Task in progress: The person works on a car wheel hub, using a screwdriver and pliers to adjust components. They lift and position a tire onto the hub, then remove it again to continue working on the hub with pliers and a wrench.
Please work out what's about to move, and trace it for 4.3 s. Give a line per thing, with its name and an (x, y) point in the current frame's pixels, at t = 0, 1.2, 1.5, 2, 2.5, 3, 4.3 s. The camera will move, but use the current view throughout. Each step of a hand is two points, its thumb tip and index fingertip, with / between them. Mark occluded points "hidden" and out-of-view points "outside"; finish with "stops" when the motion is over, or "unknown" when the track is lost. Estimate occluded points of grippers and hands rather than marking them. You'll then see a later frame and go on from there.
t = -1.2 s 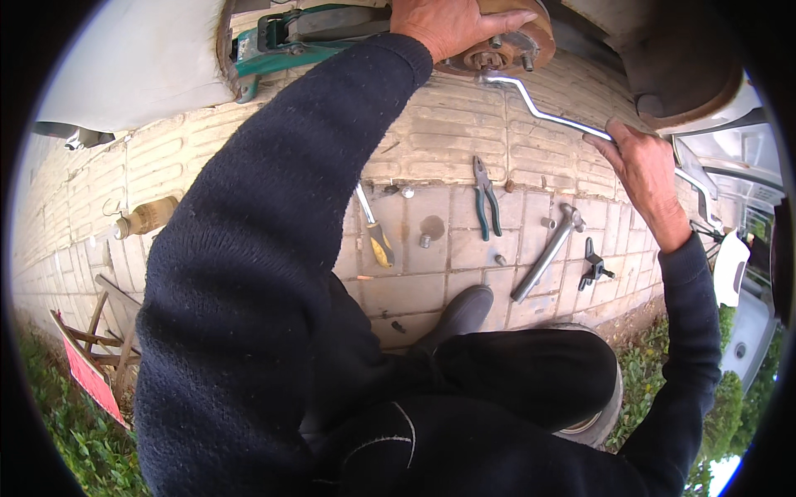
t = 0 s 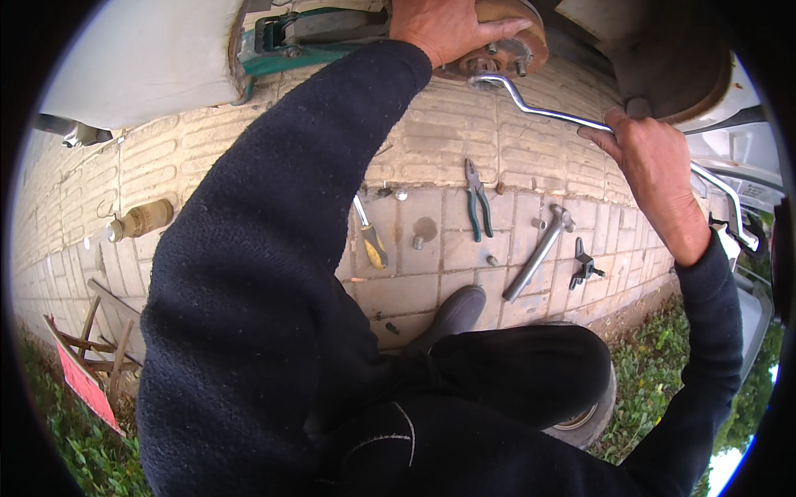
long silver offset ring wrench: (602, 127) (559, 126) (546, 123) (533, 129) (559, 182) (589, 154) (607, 118)
left hand: (522, 22)/outside (519, 19)/outside (526, 24)/outside (523, 26)/outside (530, 28)/outside (538, 31)/outside (539, 25)/outside
right hand: (589, 131)/(624, 135) (556, 131)/(571, 129) (539, 129)/(552, 130) (524, 131)/(536, 138) (551, 187)/(569, 191) (583, 162)/(602, 175) (592, 124)/(627, 127)

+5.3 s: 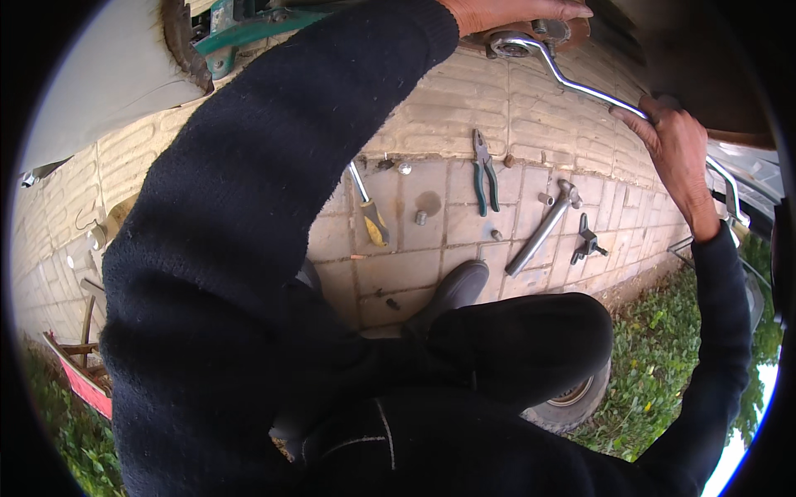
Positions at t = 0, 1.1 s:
long silver offset ring wrench: (624, 107) (603, 96)
right hand: (614, 116)/(641, 115) (588, 105)/(603, 102)

